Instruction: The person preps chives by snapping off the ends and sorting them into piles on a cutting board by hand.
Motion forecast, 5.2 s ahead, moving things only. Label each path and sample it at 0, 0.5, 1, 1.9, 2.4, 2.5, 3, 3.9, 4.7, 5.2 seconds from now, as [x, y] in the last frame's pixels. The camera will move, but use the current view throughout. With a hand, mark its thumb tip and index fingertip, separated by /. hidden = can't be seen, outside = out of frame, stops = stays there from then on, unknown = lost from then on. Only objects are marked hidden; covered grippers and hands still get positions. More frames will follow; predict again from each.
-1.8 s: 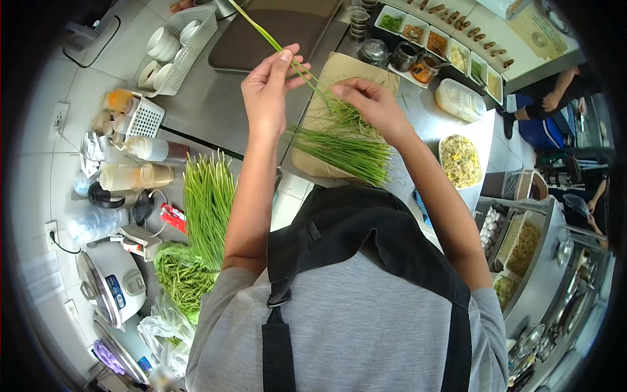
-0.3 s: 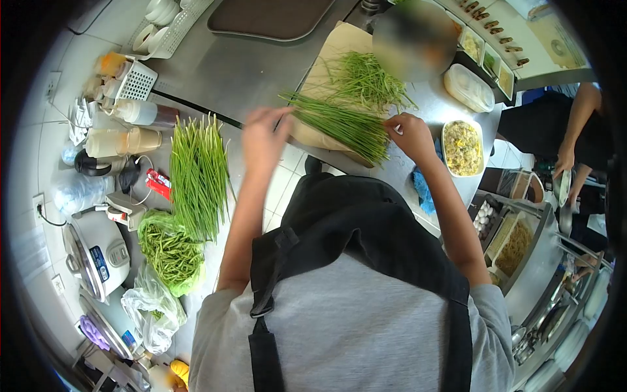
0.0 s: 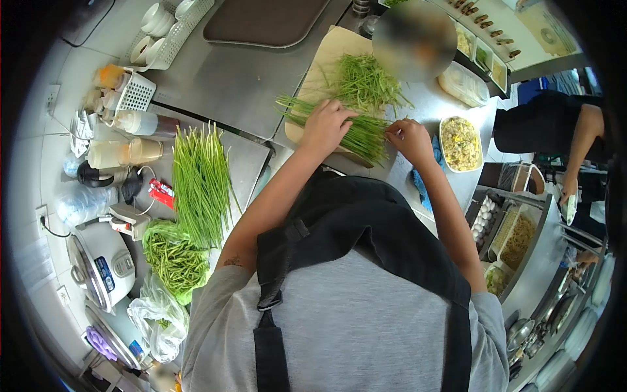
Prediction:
long green chive stalks: hidden [358, 104] [350, 48] [279, 29] [215, 176] [212, 175] hidden hidden hidden hidden
small bunch of chive stalks: hidden hidden hidden hidden hidden hidden hidden [362, 107] [359, 92] [353, 87]
left hand: [350, 124]/[354, 115] [371, 109]/[372, 102] [351, 30]/[359, 31] [273, 20]/[284, 15] [227, 165]/[218, 161] [220, 170]/[212, 164] [339, 121]/[337, 111] [368, 115]/[364, 111] [364, 95]/[364, 97] [354, 93]/[353, 94]
right hand: [390, 134]/[390, 130] [408, 101]/[404, 92] [369, 96]/[361, 92] [364, 101]/[354, 99] [381, 80]/[382, 74] [383, 94]/[384, 91] [391, 129]/[392, 124] [400, 115]/[395, 109] [421, 76]/[416, 79] [388, 85]/[391, 78]

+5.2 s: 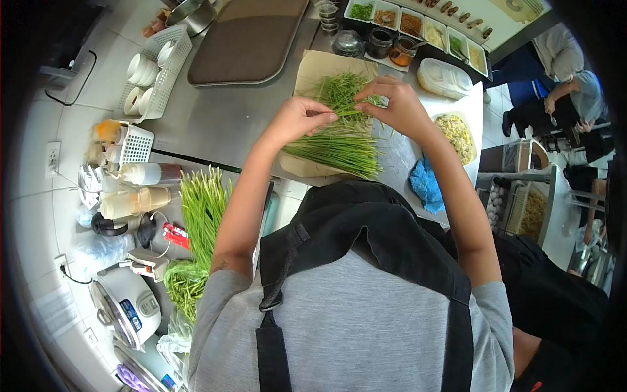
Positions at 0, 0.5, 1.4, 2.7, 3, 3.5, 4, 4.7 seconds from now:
small bunch of chive stalks: [331, 113] [325, 115] [328, 89] [298, 83] [291, 80] [290, 83] [265, 77] [213, 135]
left hand: [333, 118]/[334, 118] [325, 116]/[328, 118] [331, 90]/[335, 89] [295, 74]/[303, 73] [288, 72]/[294, 70] [287, 74]/[294, 73] [262, 71]/[269, 68] [214, 131]/[219, 126]
right hand: [363, 104]/[364, 96] [367, 95]/[366, 89] [345, 76]/[340, 78] [358, 101]/[355, 109] [365, 118]/[349, 120] [329, 127]/[323, 140] [362, 121]/[347, 122] [352, 99]/[346, 104]

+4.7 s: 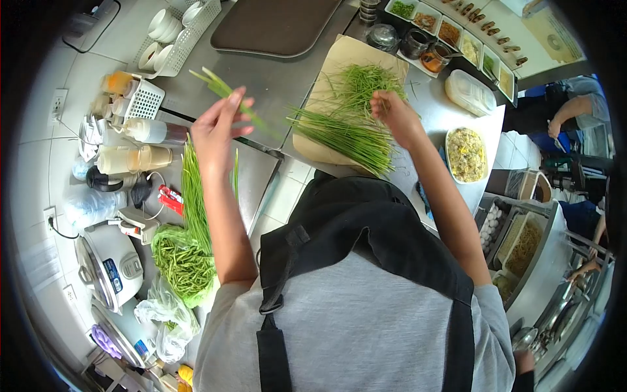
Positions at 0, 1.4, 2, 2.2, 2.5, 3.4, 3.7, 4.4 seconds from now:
single green chive stalk: hidden [359, 116] [373, 107] [375, 79] [373, 76] [351, 67] [355, 71] [319, 85]
left hand: [235, 96]/[241, 92] [362, 121]/[359, 118] [377, 109]/[376, 104] [374, 80]/[377, 82] [373, 76]/[377, 77] [351, 63]/[352, 65] [354, 68]/[354, 71] [320, 91]/[317, 83]
right hand: [382, 92]/[374, 97] [406, 129]/[401, 117] [395, 101]/[388, 97] [391, 103]/[383, 101] [372, 113]/[368, 113] [386, 110]/[376, 107] [370, 113]/[355, 109] [385, 70]/[372, 68]

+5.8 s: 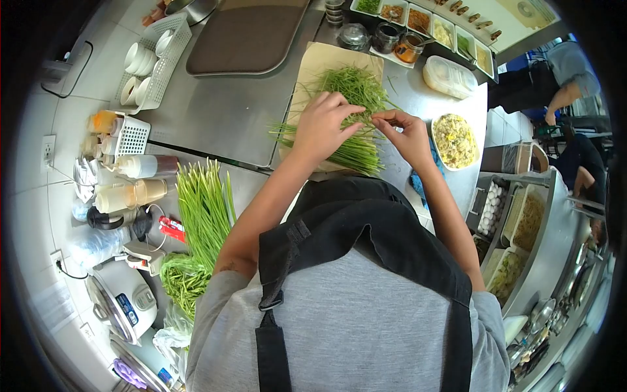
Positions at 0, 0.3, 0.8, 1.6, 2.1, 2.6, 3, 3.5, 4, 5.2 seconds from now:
thin green chive stalk: [343, 122] [346, 118] [333, 75] [345, 76] [326, 66] [320, 59] [309, 61] [296, 72] [213, 149] hidden
left hand: [360, 124]/[358, 113] [363, 125]/[357, 118] [342, 69]/[346, 70] [349, 75]/[353, 76] [330, 57]/[331, 58] [317, 47]/[322, 48] [308, 50]/[314, 52] [290, 54]/[300, 56] [213, 143]/[215, 139] [328, 130]/[326, 127]
right hand: [378, 121]/[376, 117] [379, 116]/[377, 111] [377, 120]/[378, 109] [363, 101]/[357, 101] [361, 122]/[361, 117] [363, 111]/[359, 115] [379, 100]/[367, 102] [325, 132]/[321, 132] [358, 91]/[354, 87] [368, 123]/[364, 117]

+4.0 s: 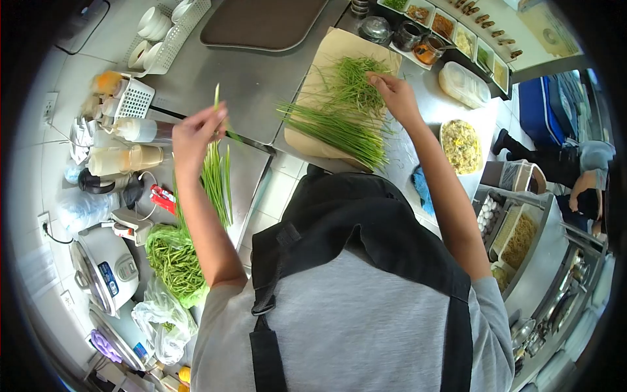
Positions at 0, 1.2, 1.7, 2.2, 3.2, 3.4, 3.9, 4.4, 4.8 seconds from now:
slender green chive stalk: hidden [342, 110] [341, 80] [345, 101] [345, 82] [343, 88] [224, 177] hidden hidden
left hand: [221, 110]/[222, 107] [339, 115]/[337, 112] [339, 77]/[342, 82] [347, 106]/[348, 101] [344, 72]/[348, 76] [338, 79]/[345, 84] [224, 175]/[216, 170] [345, 144]/[348, 135] [364, 131]/[366, 126]
right hand: [374, 82]/[371, 77] [380, 115]/[376, 109] [366, 106]/[360, 102] [366, 118]/[365, 116] [349, 106]/[345, 110] [349, 103]/[344, 108] [373, 92]/[374, 87] [378, 157]/[381, 142] [393, 146]/[393, 139]

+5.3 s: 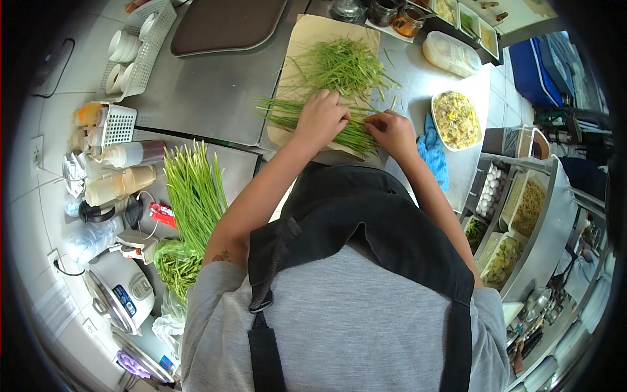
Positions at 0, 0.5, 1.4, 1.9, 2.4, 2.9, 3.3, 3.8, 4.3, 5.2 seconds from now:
few pale-tipped chive stalks: [343, 114] [342, 99] [365, 51] [363, 39] [360, 48] [330, 30] [334, 30] [327, 33] [322, 36] [293, 26]
left hand: [345, 120]/[345, 116] [355, 104]/[355, 98] [372, 59]/[369, 55] [366, 43]/[369, 50] [363, 51]/[371, 54] [328, 15]/[341, 19] [335, 19]/[344, 22] [330, 26]/[335, 27] [330, 29]/[333, 28] [286, 8]/[299, 9]
right hand: [370, 125]/[371, 122] [387, 99]/[384, 98] [398, 24]/[390, 24] [382, 34]/[375, 33] [381, 31]/[374, 29] [346, 70]/[334, 70] [342, 69]/[332, 69] [345, 80]/[332, 65] [338, 67]/[332, 65] [343, 77]/[325, 76]

